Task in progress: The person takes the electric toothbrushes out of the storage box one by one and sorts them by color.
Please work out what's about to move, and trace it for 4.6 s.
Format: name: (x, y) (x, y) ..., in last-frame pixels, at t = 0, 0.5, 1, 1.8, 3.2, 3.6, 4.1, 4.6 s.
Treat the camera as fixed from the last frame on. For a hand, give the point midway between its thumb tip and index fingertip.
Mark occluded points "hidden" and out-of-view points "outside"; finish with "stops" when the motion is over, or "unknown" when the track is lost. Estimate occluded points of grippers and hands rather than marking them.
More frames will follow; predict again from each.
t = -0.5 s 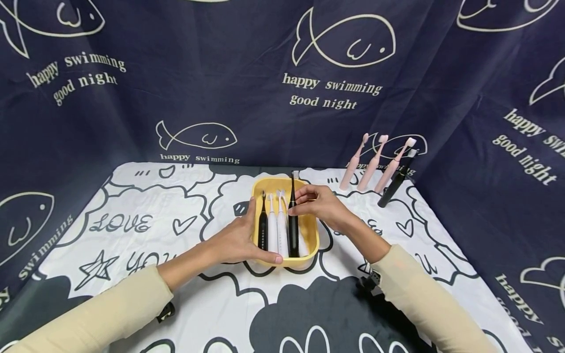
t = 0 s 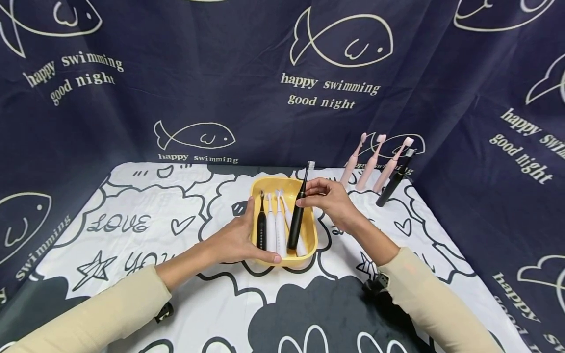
black electric toothbrush: (298, 214) (307, 203) (320, 195) (342, 186) (372, 183) stops
right hand: (306, 197) (318, 187) (333, 180) (357, 175) (379, 175) (383, 174) (387, 171) (389, 176)

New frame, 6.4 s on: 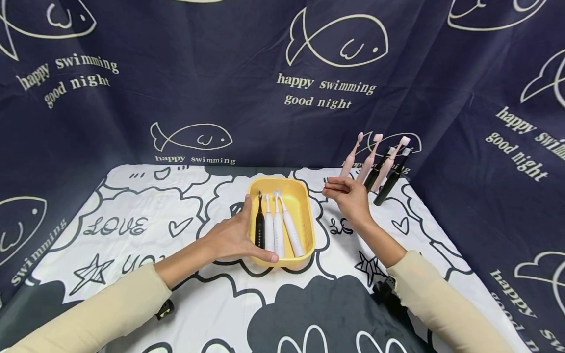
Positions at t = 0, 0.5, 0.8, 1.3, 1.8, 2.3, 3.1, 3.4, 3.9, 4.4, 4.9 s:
right hand: (330, 185) (307, 185) (293, 190) (274, 197) (267, 198) (264, 204) (263, 206) (261, 205) (261, 209) (262, 208) (266, 201)

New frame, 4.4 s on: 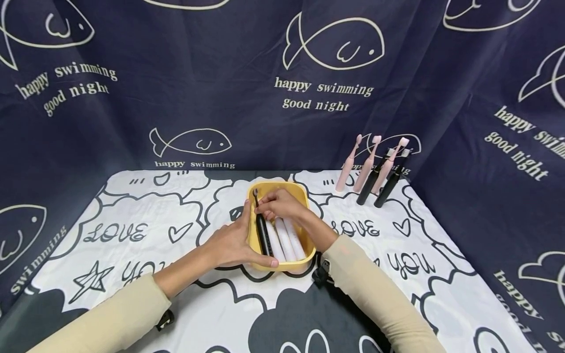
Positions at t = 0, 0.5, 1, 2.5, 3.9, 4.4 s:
black electric toothbrush: (261, 227) (263, 224) (268, 220) (309, 196) (345, 186) (351, 182)
right hand: (261, 211) (265, 204) (274, 198) (322, 172) (361, 165) (362, 165)

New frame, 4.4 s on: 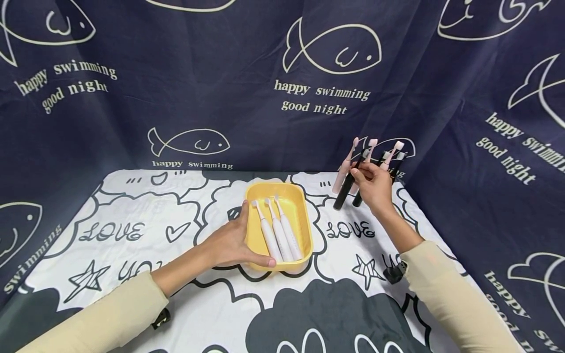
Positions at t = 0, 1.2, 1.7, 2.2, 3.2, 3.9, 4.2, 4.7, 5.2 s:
right hand: (358, 167) (358, 174) (361, 179) (344, 186) (304, 193) (284, 206) (285, 214) (281, 222) (279, 231)

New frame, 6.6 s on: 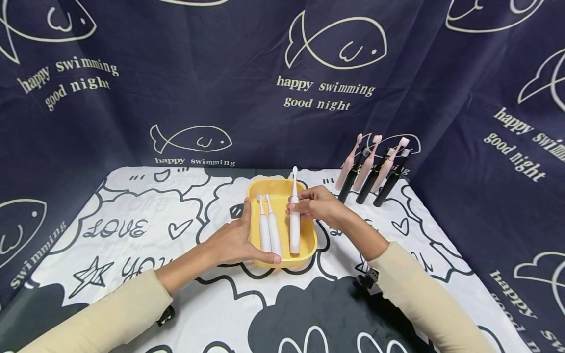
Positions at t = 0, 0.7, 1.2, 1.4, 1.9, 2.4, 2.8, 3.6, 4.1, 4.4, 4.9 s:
white electric toothbrush: (295, 218) (307, 206) (317, 201) (320, 200) (330, 195) (338, 195) (348, 197) (361, 197) (367, 198) (373, 198) (383, 197)
right hand: (294, 206) (310, 193) (322, 186) (326, 184) (335, 181) (345, 182) (355, 185) (366, 188) (372, 186) (379, 186) (389, 186)

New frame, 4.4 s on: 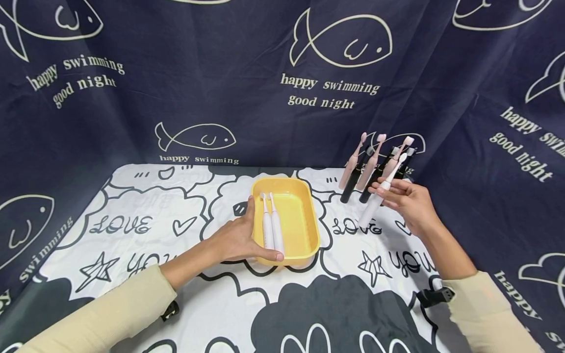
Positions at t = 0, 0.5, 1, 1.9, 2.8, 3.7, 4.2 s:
white electric toothbrush: (377, 197) (387, 196) (394, 196) (400, 196) stops
right hand: (383, 185) (393, 186) (400, 186) (404, 186) (408, 194) (405, 210) (392, 216)

